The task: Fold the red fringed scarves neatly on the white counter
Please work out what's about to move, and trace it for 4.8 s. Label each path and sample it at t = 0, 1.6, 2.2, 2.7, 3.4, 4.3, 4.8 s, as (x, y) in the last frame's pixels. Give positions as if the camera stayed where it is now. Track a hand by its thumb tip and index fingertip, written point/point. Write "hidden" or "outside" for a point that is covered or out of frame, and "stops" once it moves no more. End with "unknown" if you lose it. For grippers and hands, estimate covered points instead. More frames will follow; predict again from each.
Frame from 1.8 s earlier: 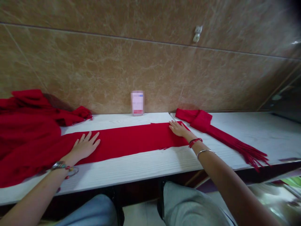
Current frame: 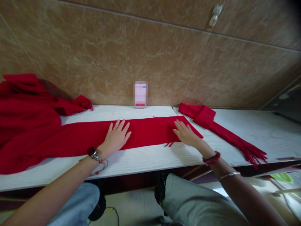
red fringed scarf: (101, 137) (116, 136) (110, 137) (108, 137) (107, 138) (111, 137) (112, 136)
right hand: (175, 132)/(172, 126) (137, 147)/(133, 136) (117, 151)/(115, 152) (116, 147)/(117, 149) (115, 153)/(110, 153) stops

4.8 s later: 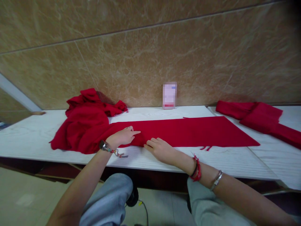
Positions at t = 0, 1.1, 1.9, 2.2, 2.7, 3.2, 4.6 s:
red fringed scarf: (146, 133) (144, 133) (145, 134) (143, 133) (144, 134) (140, 134) (140, 134)
left hand: (134, 136)/(140, 133) (145, 137)/(149, 131) (145, 134)/(149, 127) unknown
right hand: (150, 150)/(146, 149) (152, 149)/(147, 147) (166, 145)/(164, 133) (172, 146)/(168, 135) (162, 146)/(159, 134) (147, 148)/(143, 144) (145, 148)/(139, 148)

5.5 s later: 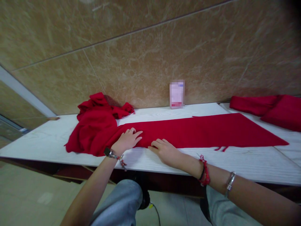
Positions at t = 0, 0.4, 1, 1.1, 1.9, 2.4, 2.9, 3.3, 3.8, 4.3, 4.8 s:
left hand: (141, 138)/(143, 132) (145, 135)/(147, 132) (145, 131)/(144, 125) (143, 129)/(140, 123) (141, 137)/(143, 129) (127, 144)/(137, 142) (130, 142)/(137, 144) (129, 147)/(140, 145) (126, 154)/(140, 149) (128, 154)/(141, 150) (130, 155)/(142, 150)
right hand: (155, 151)/(149, 150) (154, 151)/(149, 149) (154, 151)/(149, 149) (154, 151)/(149, 149) (156, 149)/(149, 143) (148, 146)/(143, 144) (145, 144)/(144, 145) (146, 148)/(143, 148) (142, 145)/(136, 145) (143, 143)/(135, 141) (142, 136)/(135, 133)

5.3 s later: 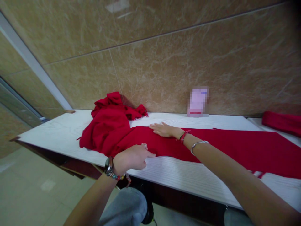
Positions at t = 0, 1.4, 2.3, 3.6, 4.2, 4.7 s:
red fringed scarf: (163, 141) (168, 141) (169, 140) (167, 141) (163, 140) (165, 140)
left hand: (144, 162)/(156, 157) (152, 151)/(159, 150) (156, 149)/(159, 150) (163, 149)/(165, 142) (177, 143)/(174, 132) (184, 141)/(181, 131)
right hand: (153, 133)/(148, 129) (176, 157)/(168, 150) (171, 152)/(168, 153) (199, 140)/(195, 128) (234, 143)/(228, 134) (213, 152)/(205, 144)

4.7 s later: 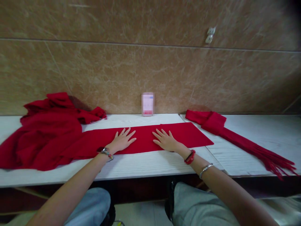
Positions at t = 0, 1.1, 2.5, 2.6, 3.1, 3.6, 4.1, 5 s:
left hand: (135, 139)/(135, 131) (114, 149)/(118, 138) (98, 157)/(115, 151) (102, 157)/(115, 152) (112, 147)/(116, 142) (115, 144)/(118, 137) (117, 146)/(122, 139) (99, 149)/(103, 149)
right hand: (155, 143)/(151, 139) (121, 155)/(118, 147) (125, 153)/(120, 155) (125, 153)/(120, 155) (124, 155)/(120, 156) (125, 155)/(117, 156) (122, 161)/(119, 150) (116, 153)/(115, 154)

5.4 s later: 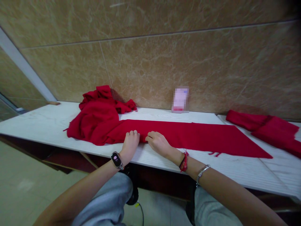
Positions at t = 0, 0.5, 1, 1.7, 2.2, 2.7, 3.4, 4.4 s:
left hand: (134, 137)/(137, 137) (131, 137)/(134, 135) (127, 142)/(139, 139) (137, 142)/(140, 138) (132, 139)/(142, 135) unknown
right hand: (147, 140)/(147, 142) (147, 139)/(146, 140) (148, 145)/(145, 145) (148, 146)/(144, 141) (148, 146)/(143, 141) (149, 145)/(146, 138) (155, 145)/(155, 135) (159, 141)/(158, 132)

